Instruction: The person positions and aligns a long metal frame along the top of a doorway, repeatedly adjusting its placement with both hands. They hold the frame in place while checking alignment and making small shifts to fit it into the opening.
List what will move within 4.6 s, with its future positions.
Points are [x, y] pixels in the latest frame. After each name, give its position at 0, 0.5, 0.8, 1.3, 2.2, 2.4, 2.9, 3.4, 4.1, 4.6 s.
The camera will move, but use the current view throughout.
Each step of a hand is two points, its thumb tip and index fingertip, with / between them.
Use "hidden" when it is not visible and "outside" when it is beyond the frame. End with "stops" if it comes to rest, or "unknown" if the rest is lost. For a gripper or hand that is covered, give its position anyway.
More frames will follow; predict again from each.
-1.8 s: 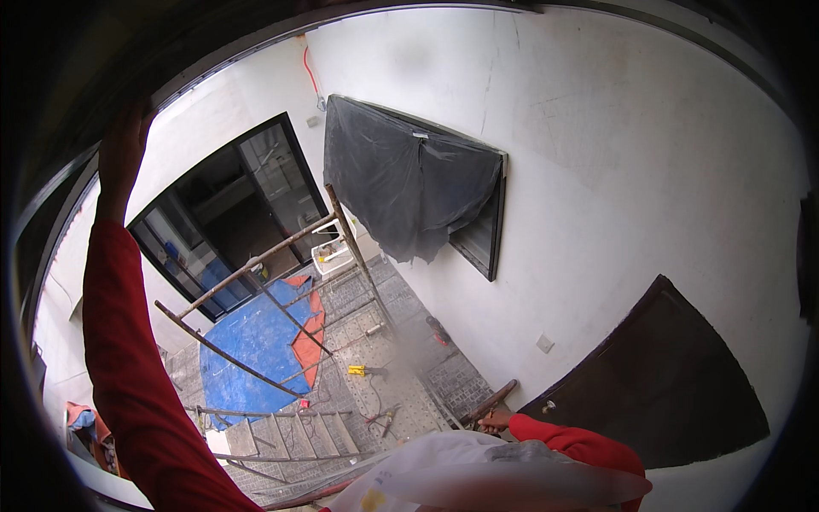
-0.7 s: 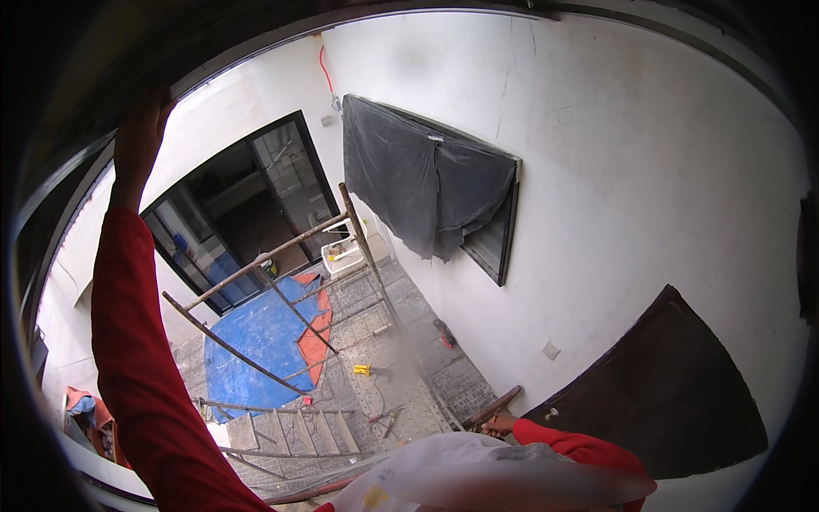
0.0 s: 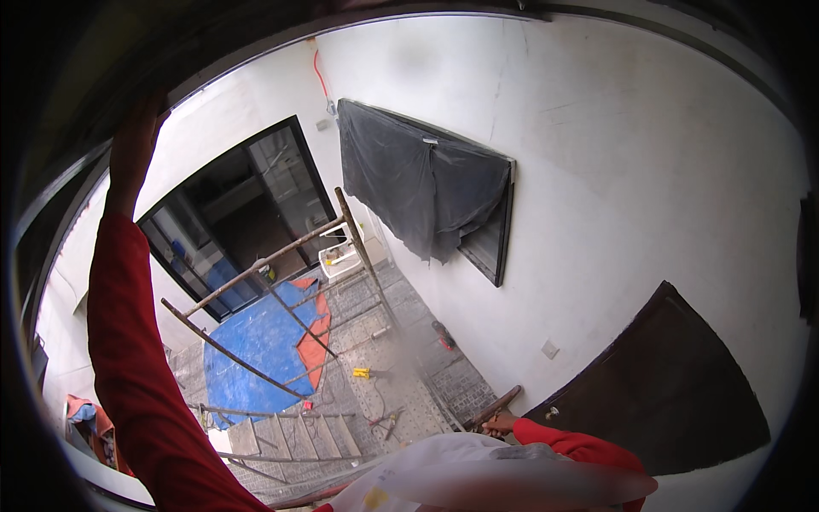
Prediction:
long metal frame strip: [258, 47] [259, 50] [257, 52] [257, 54] [257, 52] [255, 51] [231, 62] [230, 61] [239, 56] [237, 56]
yellow pencil: [495, 429] [499, 430] [500, 432] [501, 432] [500, 434] [501, 434] [449, 363] [325, 494] outside [405, 352]
left hand: [163, 114]/[160, 90] [164, 120]/[179, 84] [164, 119]/[182, 86] [166, 123]/[182, 89] [166, 119]/[180, 89] [166, 115]/[178, 84] stops
right hand: [480, 424]/[487, 434] [484, 425]/[490, 434] [485, 426]/[490, 435] [486, 428]/[491, 437] [486, 429]/[491, 438] [486, 428]/[490, 437] [430, 369]/[429, 380] outside outside [386, 366]/[382, 366]

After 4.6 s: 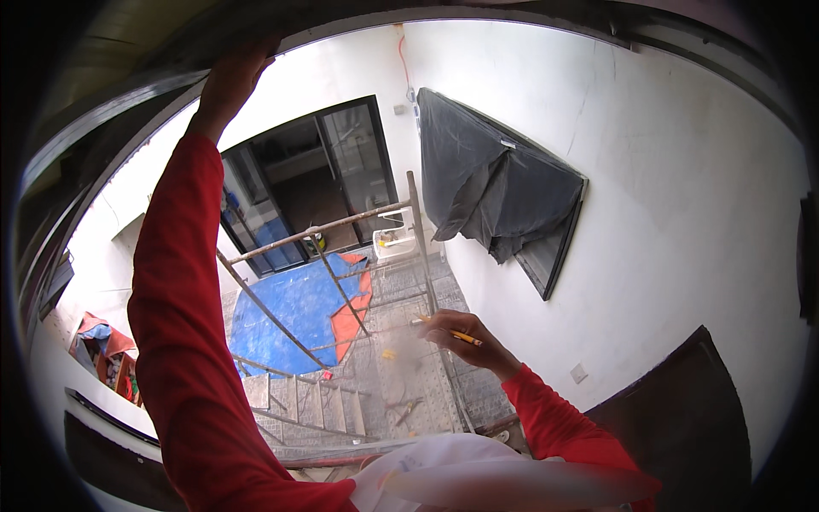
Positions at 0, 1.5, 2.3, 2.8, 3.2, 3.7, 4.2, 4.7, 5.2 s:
long metal frame strip: [348, 23] [353, 22] [355, 23] [358, 22] [359, 22] [358, 22] [359, 20] [341, 28] [324, 38]
yellow pencil: [458, 335] [511, 443] [509, 444] [510, 444] [510, 443] [511, 443] [511, 444] hidden hidden
right hand: [437, 345]/[432, 344] [501, 438]/[505, 443] [500, 438]/[502, 442] [501, 437]/[503, 442] [500, 437]/[502, 442] [501, 437]/[502, 441] [500, 437]/[502, 441] [505, 438]/[507, 442] [517, 445]/[522, 449]

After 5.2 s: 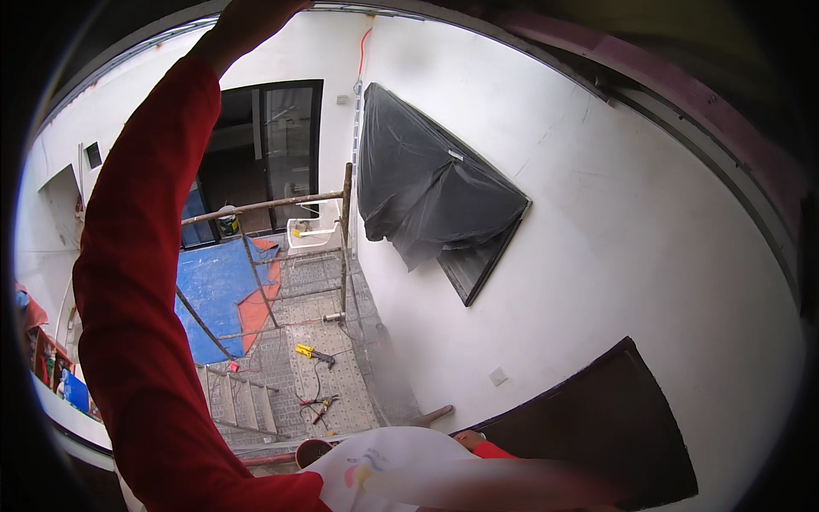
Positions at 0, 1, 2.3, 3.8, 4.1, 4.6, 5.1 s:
long metal frame strip: [365, 5] outside hidden [221, 7] [237, 3] [223, 7] [234, 5]
right hand: [449, 442]/[452, 446] [384, 458]/[384, 461] [389, 481]/[388, 484] [375, 8]/[382, 3] [373, 7]/outside [374, 6]/outside [374, 10]/outside

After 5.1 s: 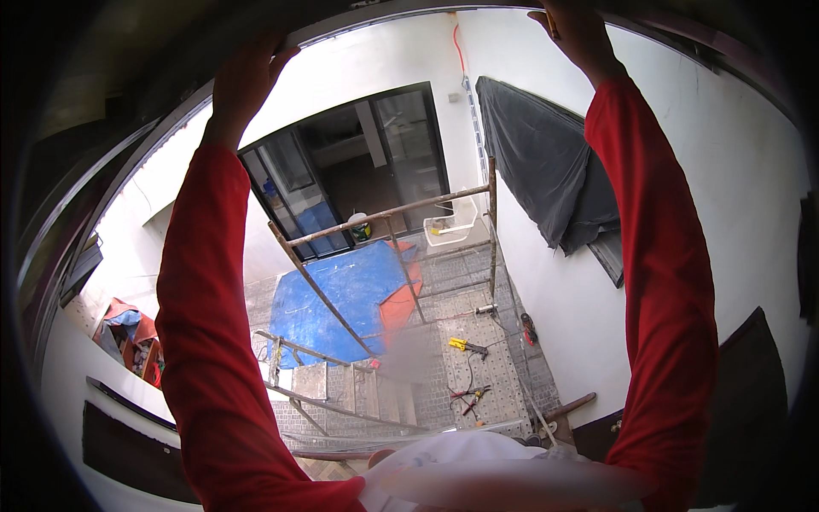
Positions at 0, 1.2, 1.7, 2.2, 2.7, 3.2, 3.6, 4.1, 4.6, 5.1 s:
long metal frame strip: [397, 9] [428, 4] [418, 7] [413, 8] [411, 8] [344, 21] [347, 23] [348, 19] [344, 21] [333, 24]
yellow pencil: [552, 23] hidden hidden hidden hidden [537, 330] [611, 309] [618, 343] [605, 339] [542, 308]
left hand: [294, 50]/[283, 36] [280, 52]/[271, 40] [282, 56]/[267, 53] [283, 57]/[269, 50] [284, 57]/[272, 48] [294, 52]/[273, 50] [296, 49]/[273, 42] [294, 51]/[272, 42] [296, 50]/[273, 44] [301, 52]/[281, 44]
right hand: [534, 12]/outside [572, 412]/[572, 415] [562, 406]/[563, 409] [564, 410]/[564, 410] [565, 400]/[565, 408] [538, 329]/[528, 336] [626, 336]/[597, 350] [677, 407]/[640, 419] [622, 406]/[589, 412] [495, 344]/[486, 342]

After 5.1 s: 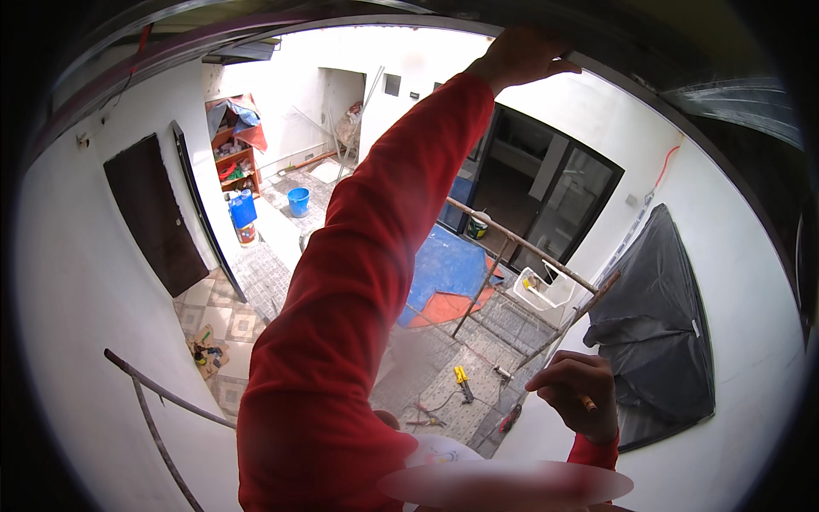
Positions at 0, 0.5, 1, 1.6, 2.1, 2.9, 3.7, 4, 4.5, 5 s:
long metal frame strip: [614, 77] [614, 78] [618, 80] [629, 87] [625, 86] [628, 83] [620, 79] [616, 78] [661, 117] [664, 125]
yellow pencil: [582, 398] [567, 396] [695, 255] [726, 165] [730, 172] [728, 172] [729, 175] [731, 176] [732, 184] [745, 194]
left hand: [578, 74]/[568, 53] [580, 75]/[573, 52] [578, 72]/[567, 51] [577, 70]/[569, 51] [566, 68]/[572, 43] [568, 51]/[572, 48] [578, 55]/[570, 43] [587, 56]/[573, 45] stops
right hand: [530, 392]/[531, 385] [526, 386]/[527, 379] [677, 233]/[678, 228] [721, 158]/[724, 153] [731, 163]/[734, 161] [732, 160]/[735, 161] [732, 164]/[733, 161] [735, 165]/[735, 166] [733, 172]/[740, 150] [748, 185]/[748, 188]

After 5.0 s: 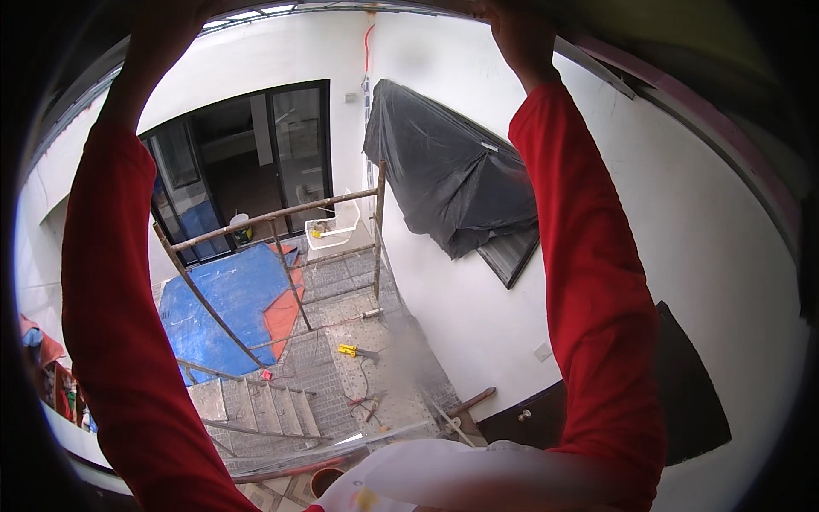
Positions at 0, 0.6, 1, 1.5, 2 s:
long metal frame strip: [352, 4] outside outside outside outside

